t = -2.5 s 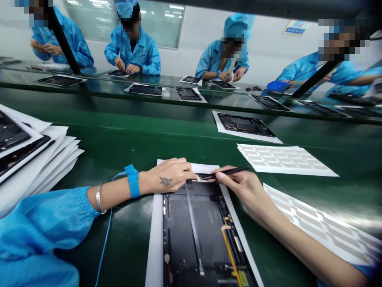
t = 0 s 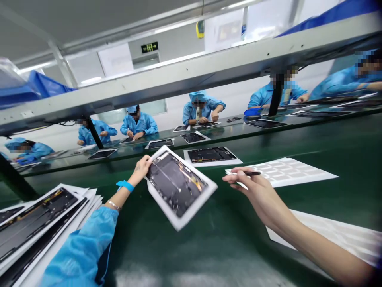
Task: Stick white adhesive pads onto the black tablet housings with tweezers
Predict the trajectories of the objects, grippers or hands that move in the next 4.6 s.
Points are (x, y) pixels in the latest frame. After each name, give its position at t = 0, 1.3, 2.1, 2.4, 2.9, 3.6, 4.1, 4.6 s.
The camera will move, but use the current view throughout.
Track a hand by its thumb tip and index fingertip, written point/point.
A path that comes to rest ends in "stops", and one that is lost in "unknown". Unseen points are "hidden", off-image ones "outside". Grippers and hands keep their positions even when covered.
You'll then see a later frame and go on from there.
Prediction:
black tweezers: (246, 174) (246, 178) (362, 192) (328, 212) (310, 213) (302, 212) (298, 200) (214, 185)
black tablet housing on white sheet: (177, 184) (134, 167) stops
black tablet housing on white sheet: (211, 155) (195, 153) (202, 216) (208, 268) stops
white adhesive pad: hidden hidden hidden hidden hidden hidden (267, 210) (199, 202)
left hand: (153, 161)/(153, 164) (180, 149)/(176, 146) unknown
right hand: (235, 169)/(233, 172) (235, 173)/(222, 171) (339, 190)/(326, 189) (313, 209)/(306, 213) (291, 206)/(298, 221) (286, 206)/(299, 226) (291, 192)/(300, 205) (204, 185)/(211, 193)

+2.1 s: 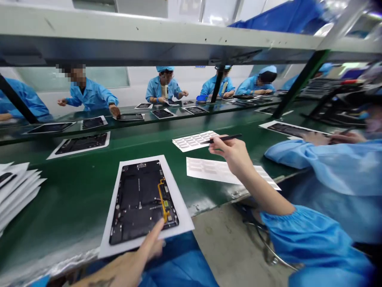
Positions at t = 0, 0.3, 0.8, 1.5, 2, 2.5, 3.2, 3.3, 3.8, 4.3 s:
black tweezers: (222, 139) (212, 154) (206, 157) (203, 157) (201, 149) (157, 147) (157, 151) stops
black tablet housing on white sheet: (149, 173) (148, 201) stops
white adhesive pad: hidden hidden hidden hidden (189, 159) (148, 162) (151, 167) stops
right hand: (214, 138)/(212, 141) (205, 153)/(205, 158) (198, 154)/(202, 163) (197, 155)/(202, 166) (197, 144)/(202, 153) (149, 147)/(156, 154) (149, 152)/(156, 158) stops

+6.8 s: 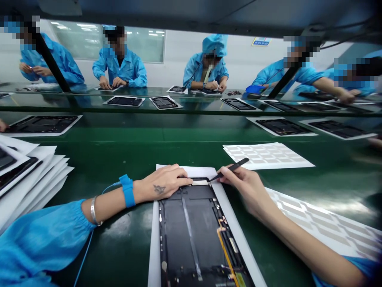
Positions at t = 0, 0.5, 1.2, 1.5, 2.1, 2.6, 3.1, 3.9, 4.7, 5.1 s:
black tweezers: (229, 169) (228, 170) (215, 175) (213, 177) (228, 174) (248, 161) (233, 181) (225, 180) (274, 184) (229, 184)
black tablet housing on white sheet: (197, 237) (197, 237) (197, 237) (197, 237) (197, 237) (197, 237) (197, 237) (197, 237) (162, 117) (100, 122)
left hand: (180, 182)/(192, 184) (182, 182)/(195, 184) (182, 184)/(194, 185) (178, 185)/(191, 187) (179, 183)/(190, 186) (193, 181)/(194, 180) (192, 175)/(193, 176) (186, 179)/(186, 180) (136, 111)/(131, 108) (171, 157)/(173, 146)
right hand: (218, 168)/(218, 174) (217, 168)/(220, 181) (211, 173)/(206, 178) (205, 176)/(201, 183) (217, 174)/(215, 185) (235, 157)/(227, 162) (221, 176)/(212, 174) (214, 174)/(210, 172) (259, 170)/(245, 168) (216, 178)/(217, 183)

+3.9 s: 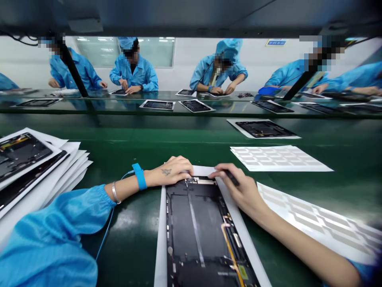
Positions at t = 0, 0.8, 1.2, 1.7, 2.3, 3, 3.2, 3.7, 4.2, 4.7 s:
black tweezers: (230, 177) (277, 180) (233, 181) (242, 119) hidden hidden hidden hidden (199, 123) (226, 132)
black tablet housing on white sheet: (203, 234) (171, 118) (118, 122) stops
black tablet housing on white sheet: (263, 128) (263, 128) (263, 128) (252, 126) (241, 125) (237, 126) (235, 125) (232, 126) (225, 124) (213, 124)
left hand: (192, 176)/(192, 177) (147, 113)/(142, 110) (178, 156)/(180, 145) (190, 167)/(193, 158) (190, 168)/(194, 159) (190, 168)/(194, 159) (191, 169)/(194, 160) (191, 169)/(194, 160) (190, 168)/(193, 159) (184, 160)/(185, 142)
right hand: (220, 171)/(215, 170) (261, 166)/(249, 164) (221, 175)/(222, 179) (229, 127)/(232, 123) (215, 126)/(218, 121) (213, 125)/(217, 122) (213, 124)/(217, 122) (208, 127)/(211, 124) (197, 125)/(200, 122) (188, 127)/(189, 122)

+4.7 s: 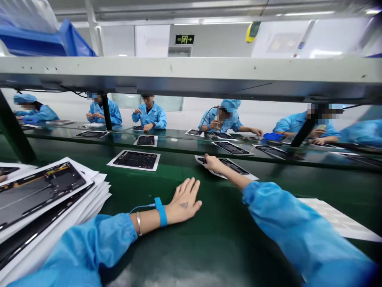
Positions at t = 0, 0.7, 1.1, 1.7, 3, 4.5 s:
black tweezers: (241, 176) outside outside outside (364, 272) (240, 217)
black tablet housing on white sheet: (227, 167) outside outside stops
white adhesive pad: hidden hidden hidden hidden (295, 262) (228, 237)
left hand: (201, 202)/(201, 182) outside outside outside (207, 222)/(203, 222) (206, 227)/(211, 235)
right hand: (201, 166)/(202, 162) outside outside outside (335, 254)/(318, 256) (231, 214)/(235, 225)

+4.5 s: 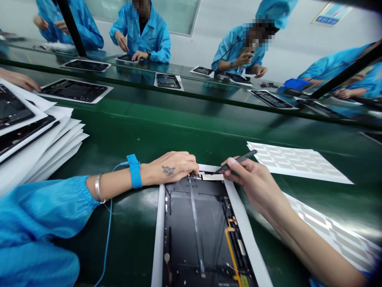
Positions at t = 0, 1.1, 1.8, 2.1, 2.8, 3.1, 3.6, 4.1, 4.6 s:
black tweezers: (235, 162) (237, 162) (226, 174) (225, 176) (249, 168) (251, 168) (240, 169) (232, 174) (248, 175)
left hand: (194, 169)/(196, 176) (191, 169)/(199, 176) (190, 169)/(198, 175) (190, 169)/(197, 176) (187, 171)/(203, 178) (191, 173)/(205, 179) (194, 175)/(207, 178) (190, 174)/(197, 178) (191, 174)/(197, 178)
right hand: (226, 159)/(226, 168) (223, 161)/(222, 169) (215, 172)/(210, 175) (214, 174)/(209, 175) (238, 164)/(235, 170) (237, 163)/(235, 172) (235, 167)/(224, 167) (223, 172)/(214, 180) (233, 173)/(227, 181)

